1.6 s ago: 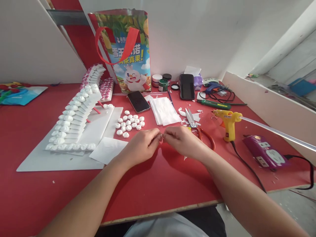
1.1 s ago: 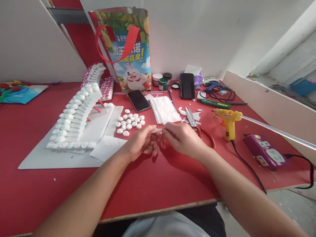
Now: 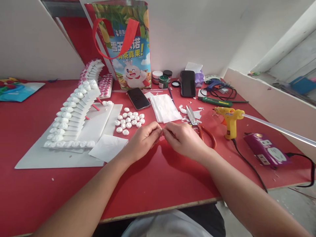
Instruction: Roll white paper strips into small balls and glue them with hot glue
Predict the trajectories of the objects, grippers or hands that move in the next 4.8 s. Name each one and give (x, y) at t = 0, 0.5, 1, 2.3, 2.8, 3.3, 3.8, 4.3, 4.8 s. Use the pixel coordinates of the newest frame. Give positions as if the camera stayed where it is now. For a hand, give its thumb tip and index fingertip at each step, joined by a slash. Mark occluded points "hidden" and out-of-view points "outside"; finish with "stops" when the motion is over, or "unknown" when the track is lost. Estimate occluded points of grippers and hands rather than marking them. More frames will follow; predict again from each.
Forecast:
white tissue paper strip: (162, 130) (176, 147) (172, 142) (173, 145) (176, 143) (173, 144) (173, 142) (170, 143) (175, 142)
left hand: (163, 129)/(158, 138) (158, 128)/(160, 135) (157, 125)/(159, 130) (160, 128)/(161, 134) (161, 130)/(168, 127) (159, 127)/(168, 123) (163, 125)/(168, 124) (159, 122)/(159, 122) (159, 123)/(158, 122)
right hand: (166, 131)/(172, 138) (163, 129)/(166, 137) (161, 126)/(165, 132) (162, 129)/(167, 132) (165, 126)/(169, 128) (161, 123)/(166, 128) (162, 123)/(167, 127) (163, 120)/(162, 125) (157, 127)/(164, 125)

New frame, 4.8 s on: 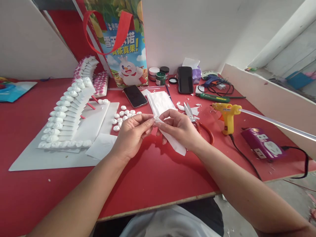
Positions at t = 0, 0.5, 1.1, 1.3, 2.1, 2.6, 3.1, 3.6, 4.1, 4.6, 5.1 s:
white tissue paper strip: (172, 139) (174, 139) (175, 140) (169, 142) (178, 143) (176, 144) (178, 147) (175, 133) (174, 139) (169, 137) (170, 140)
left hand: (156, 120)/(156, 119) (159, 122)/(158, 121) (159, 123)/(159, 121) (159, 123)/(159, 122) (160, 124)/(161, 123) (157, 123)/(164, 121) (158, 124)/(168, 123) (156, 120)/(159, 119) (159, 122)/(160, 121) (159, 121)/(163, 121) (160, 121)/(165, 119)
right hand: (154, 123)/(161, 122) (160, 122)/(166, 125) (162, 122)/(165, 126) (160, 122)/(163, 126) (161, 124)/(166, 127) (159, 120)/(163, 125) (162, 124)/(163, 127) (163, 112)/(162, 125) (157, 126)/(161, 127) (160, 123)/(166, 130) (163, 122)/(163, 128)

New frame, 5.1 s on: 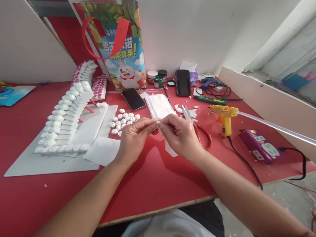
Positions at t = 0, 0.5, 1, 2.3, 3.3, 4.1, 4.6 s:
white tissue paper strip: (167, 143) (172, 137) (172, 139) (157, 122) (165, 137) (155, 120) (157, 119)
right hand: (160, 125)/(160, 131) (168, 108)/(161, 125) (157, 124)/(157, 133) (158, 124)/(161, 132) (155, 121)/(156, 129) (156, 123)/(155, 128) (159, 124)/(159, 132)

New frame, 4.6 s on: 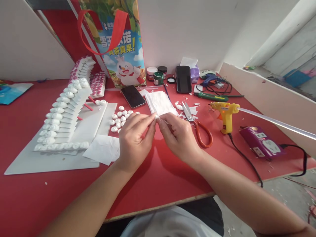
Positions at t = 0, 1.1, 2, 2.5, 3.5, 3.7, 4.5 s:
white tissue paper strip: (157, 117) (160, 118) (158, 123) (165, 133) (155, 120) (156, 120) (160, 121)
left hand: (155, 122)/(160, 117) (157, 123)/(166, 117) (154, 123)/(159, 123) (155, 122)/(160, 118) (155, 122)/(156, 120) (156, 122)/(155, 120) (155, 123)/(160, 118)
right hand: (159, 121)/(159, 129) (163, 121)/(164, 132) (157, 126)/(156, 132) (156, 121)/(158, 132) (157, 122)/(169, 134) (160, 125)/(171, 135) (158, 123)/(165, 136)

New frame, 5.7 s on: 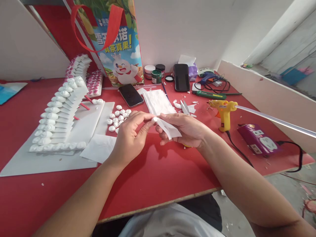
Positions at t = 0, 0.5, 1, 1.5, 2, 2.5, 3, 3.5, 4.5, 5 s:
white tissue paper strip: (167, 128) (154, 117) (155, 115) (154, 118) (155, 118) (157, 117) (153, 117) (155, 119) (155, 117) (154, 115)
left hand: (153, 121)/(156, 121) (154, 120)/(155, 119) (153, 120)/(158, 115) (155, 121)/(161, 117) (154, 118)/(155, 113) (156, 122)/(160, 116) (154, 119)/(160, 117) (156, 121)/(161, 118) (152, 117)/(152, 111) (155, 121)/(160, 110)
right hand: (159, 115)/(156, 123) (156, 118)/(157, 122) (155, 119)/(158, 126) (155, 121)/(156, 124) (156, 121)/(159, 127) (159, 120)/(161, 129) (155, 122)/(157, 128) (156, 118)/(161, 129) (151, 119)/(155, 119) (156, 117)/(160, 124)

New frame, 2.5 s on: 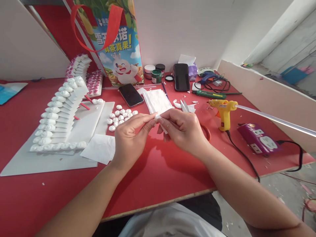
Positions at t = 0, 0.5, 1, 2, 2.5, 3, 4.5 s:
left hand: (156, 122)/(160, 115) (154, 119)/(160, 117) (156, 120)/(161, 117) (152, 117)/(153, 111) (155, 121)/(160, 109) (155, 121)/(159, 117) (154, 119)/(155, 118)
right hand: (159, 120)/(161, 128) (156, 121)/(158, 128) (156, 118)/(161, 129) (151, 119)/(156, 118) (156, 117)/(160, 124) (154, 121)/(160, 128) (157, 120)/(158, 128)

